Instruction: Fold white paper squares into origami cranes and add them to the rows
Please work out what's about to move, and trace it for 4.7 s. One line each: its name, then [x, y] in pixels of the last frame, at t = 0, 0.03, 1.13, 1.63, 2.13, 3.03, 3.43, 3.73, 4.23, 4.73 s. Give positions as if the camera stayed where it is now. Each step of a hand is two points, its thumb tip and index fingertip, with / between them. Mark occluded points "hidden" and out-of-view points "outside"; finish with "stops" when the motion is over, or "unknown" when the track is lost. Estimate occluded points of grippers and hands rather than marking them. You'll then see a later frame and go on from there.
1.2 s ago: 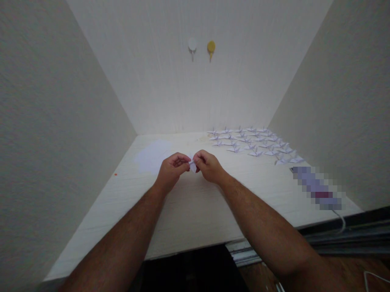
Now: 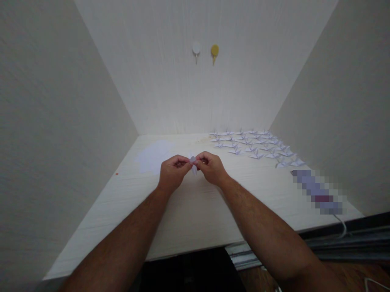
white origami paper crane: [194, 163] [194, 163] [193, 164] [193, 163] [192, 164] [194, 165] [194, 169] [195, 170] [193, 172] [194, 166]

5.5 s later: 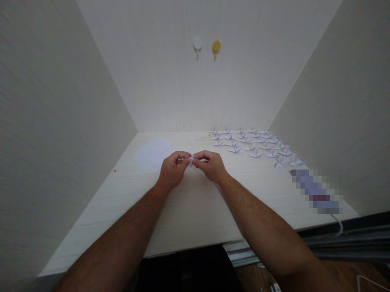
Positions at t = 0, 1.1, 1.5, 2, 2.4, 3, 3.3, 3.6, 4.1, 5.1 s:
white origami paper crane: [191, 161] [191, 162] [193, 169] [188, 162] [189, 162] [190, 164] [189, 162] [188, 156] [193, 159] [192, 163]
right hand: [191, 161]/[193, 160] [193, 160]/[196, 160] [195, 167]/[198, 162] [194, 162]/[195, 158] [192, 164]/[194, 160] [194, 163]/[191, 162] [194, 164]/[191, 160] [197, 156]/[200, 151] [194, 160]/[199, 154] [195, 163]/[196, 163]

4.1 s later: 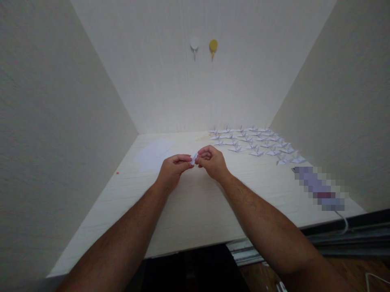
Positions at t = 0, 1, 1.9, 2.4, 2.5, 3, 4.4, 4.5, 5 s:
right hand: [195, 160]/[200, 154] [196, 163]/[197, 163] [197, 164]/[196, 166] [196, 163]/[197, 165] [196, 163]/[195, 163] [197, 163]/[196, 166] stops

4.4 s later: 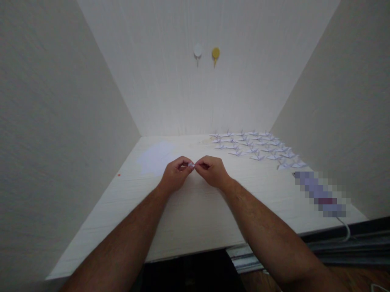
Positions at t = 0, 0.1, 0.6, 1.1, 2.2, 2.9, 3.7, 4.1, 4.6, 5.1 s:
left hand: [194, 166]/[192, 166] [195, 166]/[193, 167] [194, 166]/[192, 168] [193, 166]/[192, 169] [194, 165]/[192, 169] [190, 159]/[193, 162] [197, 166]/[194, 162] [198, 169]/[194, 164] [193, 167]/[193, 164] [190, 167]/[189, 165]

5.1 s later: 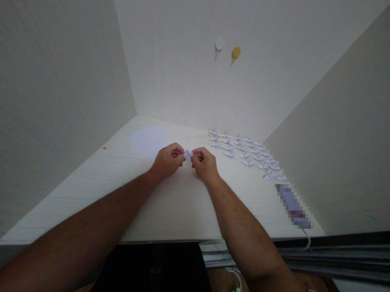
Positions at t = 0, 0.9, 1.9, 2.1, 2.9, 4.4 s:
white origami paper crane: [188, 155] [187, 156] [187, 164] [186, 160] [188, 160] [186, 144]
left hand: [184, 157]/[183, 156] [188, 155]/[188, 156] [184, 161]/[182, 163] [185, 155]/[181, 160] [188, 156]/[182, 160] [178, 148]/[177, 148]
right hand: [191, 156]/[191, 155] [187, 158]/[189, 162] [191, 167]/[192, 171] [192, 163]/[192, 166] [193, 160]/[194, 161] [194, 152]/[202, 150]

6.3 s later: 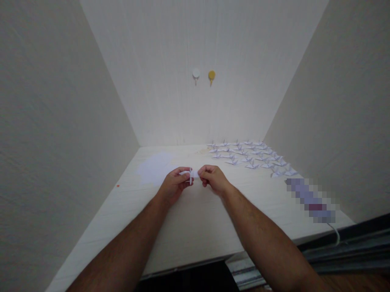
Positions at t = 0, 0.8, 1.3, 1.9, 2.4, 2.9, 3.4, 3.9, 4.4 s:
white origami paper crane: [192, 174] [192, 175] [191, 170] [191, 168] [215, 165] [219, 161] [219, 161] [219, 161] [215, 160]
left hand: [192, 175]/[191, 171] [190, 174]/[186, 174] [187, 170]/[185, 173] [187, 171]/[187, 172] [188, 170]/[188, 171] [187, 170]/[188, 172] [187, 170]/[187, 172] [187, 170]/[187, 172] [184, 169]/[185, 178]
right hand: [197, 174]/[200, 175] [196, 177]/[196, 172] [197, 173]/[198, 176] [197, 171]/[197, 173] [220, 164]/[220, 166] [224, 162]/[224, 164] [224, 162]/[224, 164] [223, 163]/[224, 164] [205, 159]/[207, 172]

